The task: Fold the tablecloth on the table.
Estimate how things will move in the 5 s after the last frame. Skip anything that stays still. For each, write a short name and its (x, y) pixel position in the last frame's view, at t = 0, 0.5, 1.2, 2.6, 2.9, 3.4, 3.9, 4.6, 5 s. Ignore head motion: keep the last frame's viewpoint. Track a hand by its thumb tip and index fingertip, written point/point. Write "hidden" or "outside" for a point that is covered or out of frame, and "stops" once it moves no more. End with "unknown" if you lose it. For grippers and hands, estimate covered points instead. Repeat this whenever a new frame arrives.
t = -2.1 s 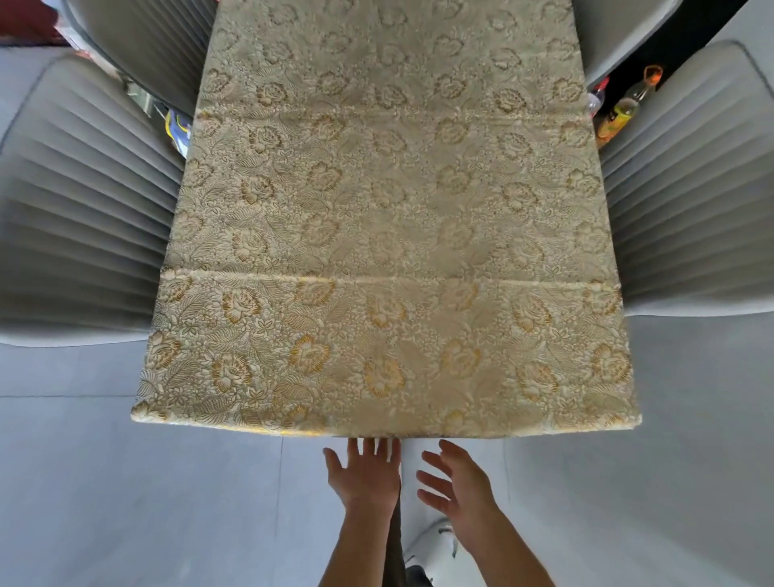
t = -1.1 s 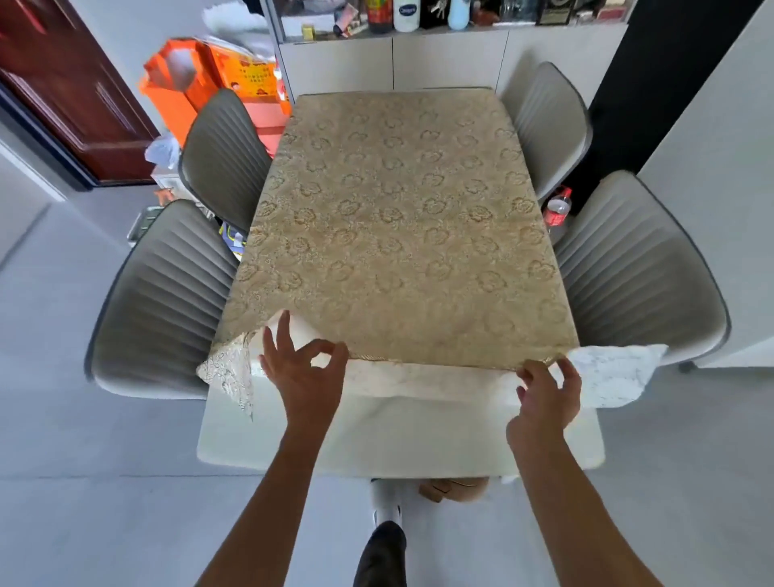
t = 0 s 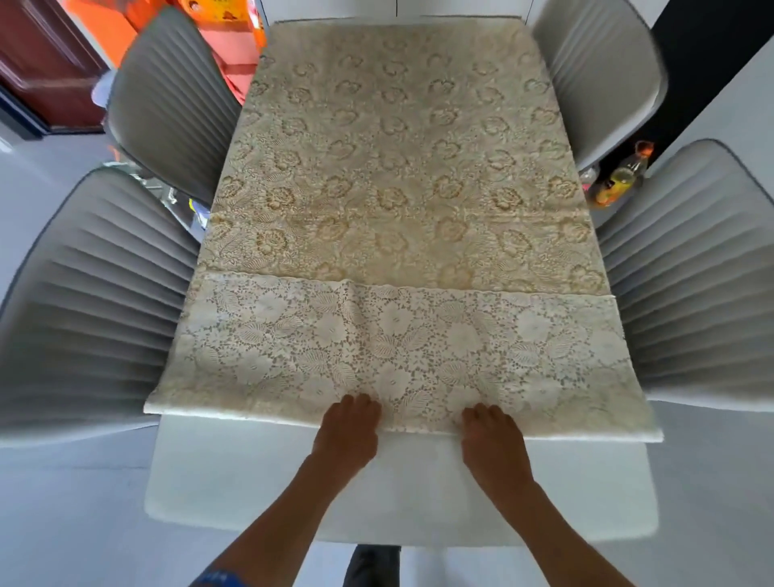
gold floral lace tablecloth: (399, 218) (411, 298) (396, 265) (391, 247) stops
left hand: (363, 432)/(369, 410) outside (372, 431)/(365, 388) (412, 361)/(401, 327) (522, 343)/(489, 294) (683, 311)/(620, 267) (648, 224)/(588, 201) (614, 187)/(573, 186) (543, 210)/(499, 213)
right hand: (490, 471)/(480, 452) outside/(501, 572) (494, 433)/(500, 393) (524, 336)/(522, 297) (644, 336)/(632, 284) outside outside/(734, 120) (617, 123)/(591, 124) (522, 176)/(505, 177)

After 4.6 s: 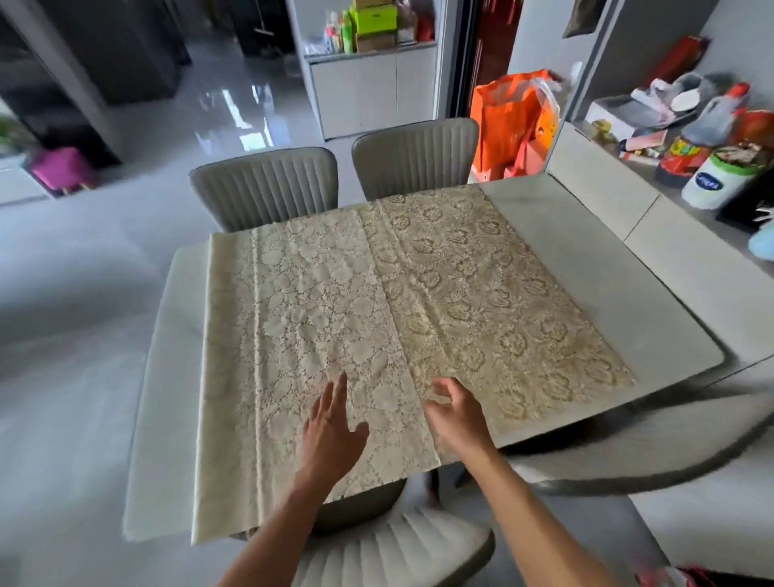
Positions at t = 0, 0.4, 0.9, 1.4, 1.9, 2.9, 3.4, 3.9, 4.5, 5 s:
gold floral lace tablecloth: (381, 333) (381, 333) (391, 332) (395, 332) (405, 325) (413, 328) (419, 330) (438, 316) stops
left hand: (369, 418)/(342, 369) (393, 403)/(375, 362) (399, 390)/(382, 356) (474, 363)/(461, 330) (513, 350)/(498, 317) (541, 361)/(518, 322) (543, 360)/(520, 323) (467, 388)/(452, 362) (330, 452)/(331, 404) (134, 547)/(152, 478)
right hand: (429, 400)/(429, 382) (417, 372)/(418, 362) (399, 343)/(406, 350) (507, 307)/(508, 313) (553, 302)/(555, 309) (589, 312)/(589, 318) (595, 313)/(595, 312) (493, 358)/(489, 351) (368, 472)/(371, 448) (165, 586)/(189, 547)

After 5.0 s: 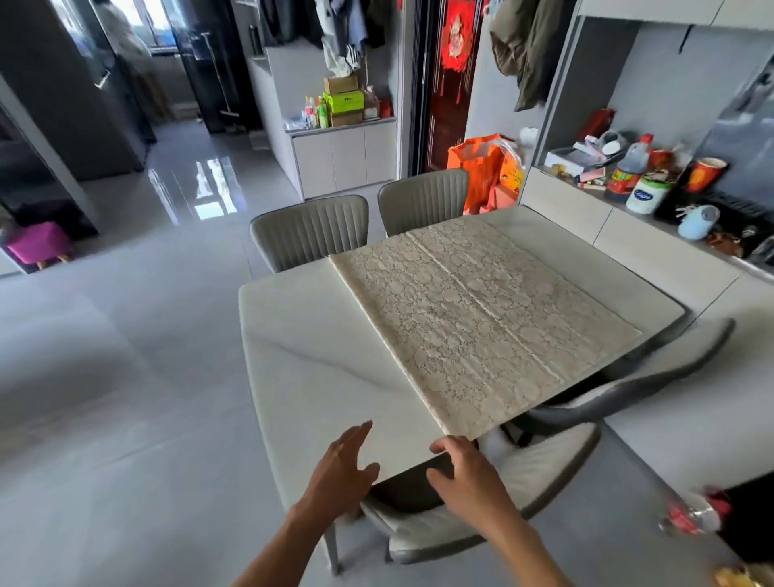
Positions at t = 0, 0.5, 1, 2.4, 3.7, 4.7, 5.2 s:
gold floral lace tablecloth: (474, 312) (474, 312) (474, 312) (444, 322) (385, 322) (359, 339) (381, 334)
left hand: (371, 460)/(364, 414) (258, 407)/(267, 371) (282, 332)/(294, 310) (319, 300)/(329, 302) (374, 417)/(401, 406) (355, 404)/(350, 396) (427, 352)/(417, 352)
right hand: (423, 463)/(423, 442) (294, 409)/(304, 398) (320, 348)/(328, 343) (340, 318)/(345, 324) (407, 434)/(406, 439) (380, 437)/(386, 447) (454, 377)/(450, 394)

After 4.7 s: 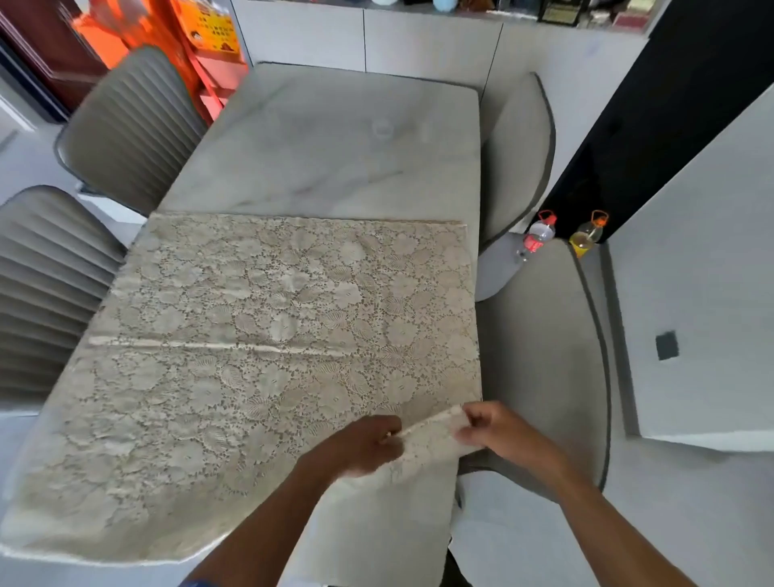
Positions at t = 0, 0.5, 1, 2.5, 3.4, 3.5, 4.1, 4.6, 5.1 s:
gold floral lace tablecloth: (266, 363) (285, 320) (346, 293) (342, 291) (298, 288) (282, 301) (201, 394) outside outside
left hand: (400, 444)/(389, 445) (405, 315)/(396, 325) (426, 271)/(422, 272) (421, 258)/(421, 257) (393, 232)/(386, 224) (372, 238)/(367, 229) (70, 289)/(69, 287) unknown
right hand: (454, 439)/(463, 438) (456, 313)/(470, 332) (472, 254)/(473, 253) (458, 222)/(463, 219) (385, 228)/(376, 225) (373, 237)/(379, 244) (318, 405)/(293, 417) outside unknown

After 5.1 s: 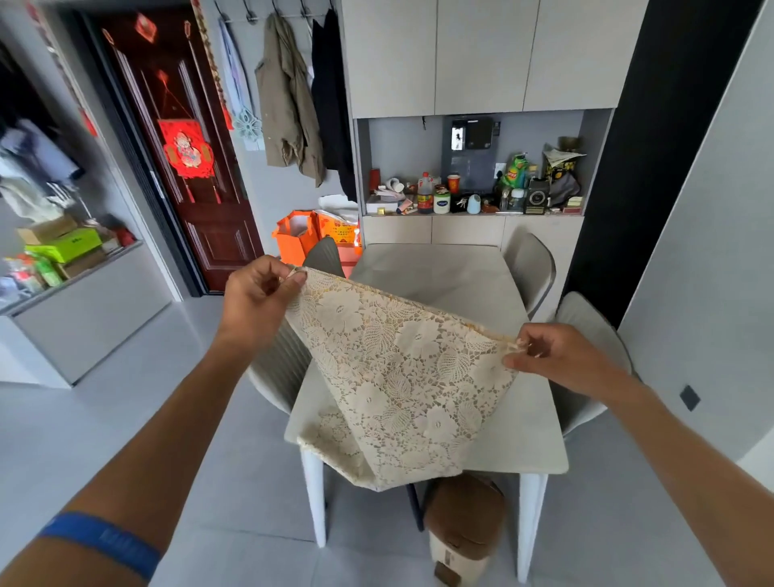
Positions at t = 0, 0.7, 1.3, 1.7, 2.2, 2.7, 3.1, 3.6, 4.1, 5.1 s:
gold floral lace tablecloth: (397, 375) (264, 543) (325, 558) (358, 481) (422, 424) (435, 266) (428, 164) (427, 348) (428, 354) (430, 364)
left hand: (295, 283)/(288, 290) (72, 396)/(54, 409) (172, 406)/(182, 390) (227, 414)/(232, 396) (307, 291)/(300, 294) (367, 147)/(367, 150) (363, 143)/(363, 140) (374, 404)/(375, 404) (377, 408)/(375, 406) (410, 385)/(407, 370)
right hand: (496, 366)/(518, 366) (414, 393)/(421, 392) (447, 414)/(460, 416) (479, 401)/(487, 397) (546, 287)/(557, 290) (505, 134)/(506, 138) (503, 127)/(505, 134) (486, 404)/(490, 402) (493, 407)/(495, 405) (450, 384)/(459, 373)

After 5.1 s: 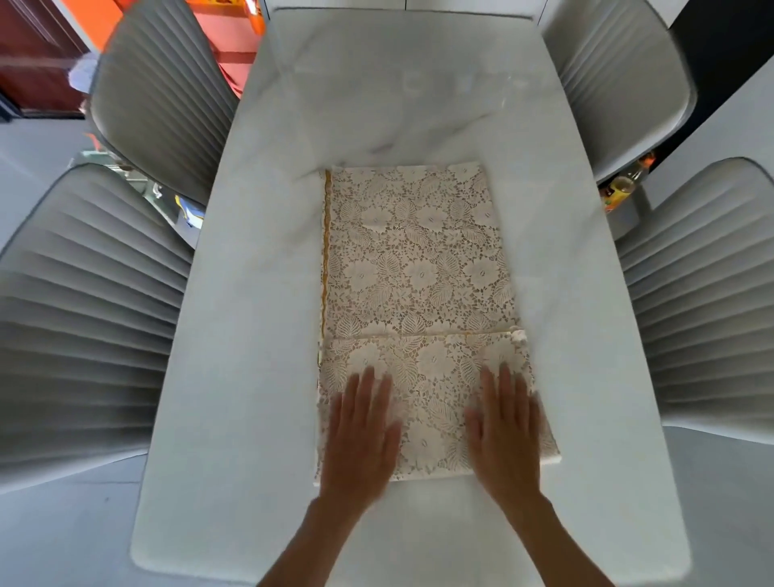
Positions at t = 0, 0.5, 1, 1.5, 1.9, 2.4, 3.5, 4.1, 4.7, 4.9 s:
gold floral lace tablecloth: (421, 317) (421, 317) (421, 317) (421, 317) (421, 317) (427, 342) (424, 295) (418, 298) (427, 304) (425, 304)
left hand: (392, 424)/(381, 381) (356, 558)/(330, 492) (434, 462)/(425, 411) (387, 404)/(375, 361) (351, 451)/(328, 416) (336, 492)/(328, 491) (341, 374)/(327, 359) (321, 380)/(320, 385) (330, 376)/(325, 388) (369, 386)/(357, 362)
right hand: (475, 410)/(492, 375) (539, 554)/(541, 512) (449, 448)/(452, 408) (493, 385)/(511, 351) (506, 404)/(526, 368) (560, 474)/(566, 466) (515, 335)/(516, 333) (518, 355)/(522, 356) (527, 372)/(539, 361) (495, 377)/(509, 340)

